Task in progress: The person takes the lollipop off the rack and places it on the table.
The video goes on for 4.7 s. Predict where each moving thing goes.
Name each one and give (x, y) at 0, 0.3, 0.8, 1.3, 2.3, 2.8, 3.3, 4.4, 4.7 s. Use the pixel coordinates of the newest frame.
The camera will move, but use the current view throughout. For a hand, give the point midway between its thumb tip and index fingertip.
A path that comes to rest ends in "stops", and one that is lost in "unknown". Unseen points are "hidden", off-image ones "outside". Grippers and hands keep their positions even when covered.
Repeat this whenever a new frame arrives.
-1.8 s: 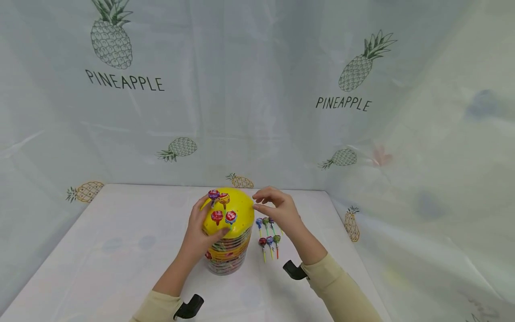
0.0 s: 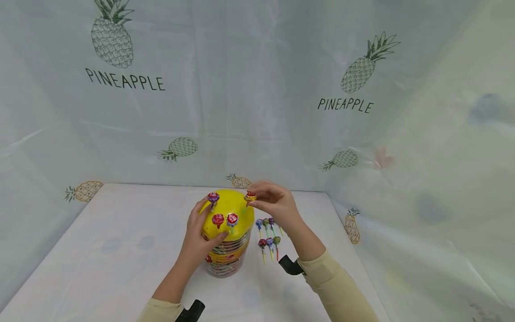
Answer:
orange-yellow lollipop: (250, 197) (264, 203) (276, 217) (281, 228) (287, 237) stops
right hand: (250, 199) (264, 206) (276, 219) (282, 228) (288, 238) (287, 242) (286, 242) (290, 238) (289, 222)

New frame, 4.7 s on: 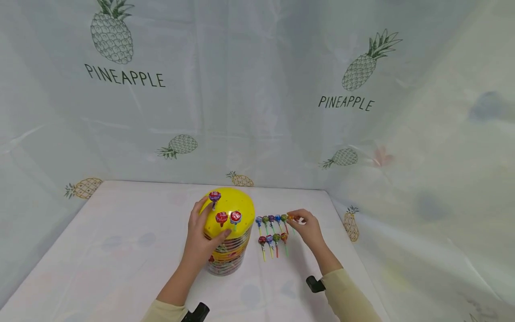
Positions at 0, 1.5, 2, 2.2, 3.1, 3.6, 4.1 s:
blue lollipop: (236, 216) (246, 216) (248, 214) (255, 211) (285, 213) (292, 222) (295, 229)
right hand: (289, 220) (246, 219) (249, 218) (257, 215) (289, 215) (296, 221) (298, 229)

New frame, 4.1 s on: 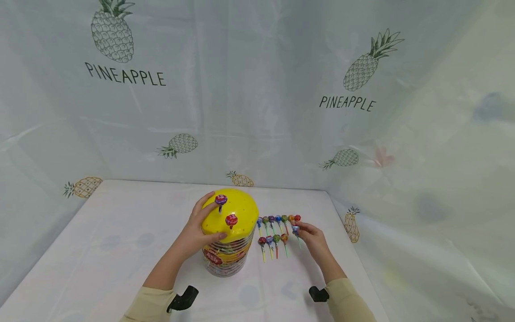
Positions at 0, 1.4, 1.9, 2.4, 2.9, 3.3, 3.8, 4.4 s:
right hand: (299, 229) (293, 239) (292, 240) (292, 237) (287, 239) (286, 240) (286, 239) (291, 237)

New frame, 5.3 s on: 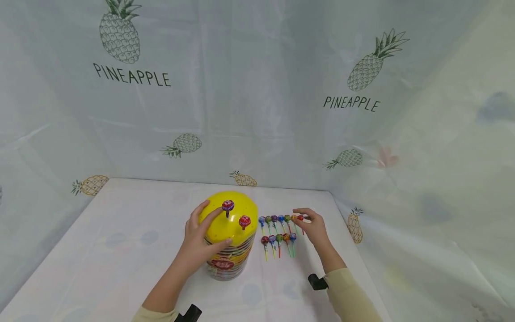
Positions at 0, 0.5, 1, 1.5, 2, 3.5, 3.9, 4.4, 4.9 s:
red lollipop: (245, 221) (245, 221) (253, 218) (252, 217) (271, 213) (302, 233) stops
right hand: (295, 217) (273, 211) (253, 220) (249, 220) (269, 217) (303, 236) stops

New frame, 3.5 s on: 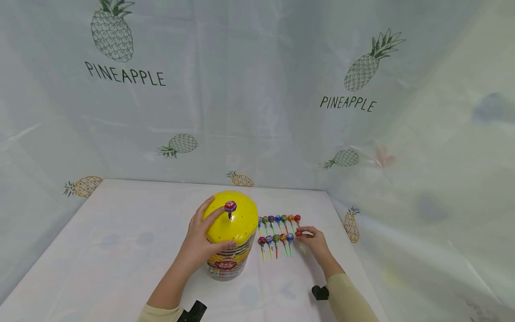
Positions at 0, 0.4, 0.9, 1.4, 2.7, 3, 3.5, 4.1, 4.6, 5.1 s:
purple lollipop: (230, 207) (230, 207) (230, 207) (230, 207) (230, 207) (230, 207) (230, 207) (231, 207) (238, 200) (263, 199)
right hand: (300, 236) (301, 239) (300, 238) (299, 239) (263, 212) (252, 210) (238, 209) (232, 208) (240, 201) (265, 202)

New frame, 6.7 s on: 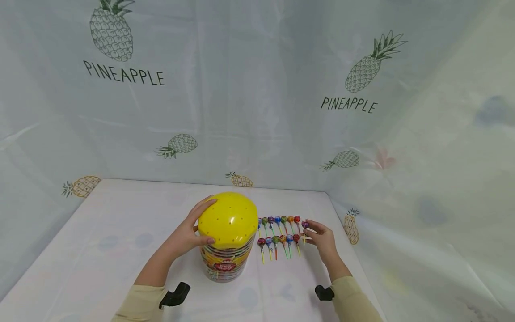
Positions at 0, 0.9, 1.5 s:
purple lollipop: (305, 224) (303, 237) (302, 237)
right hand: (308, 228) (305, 240) (305, 240)

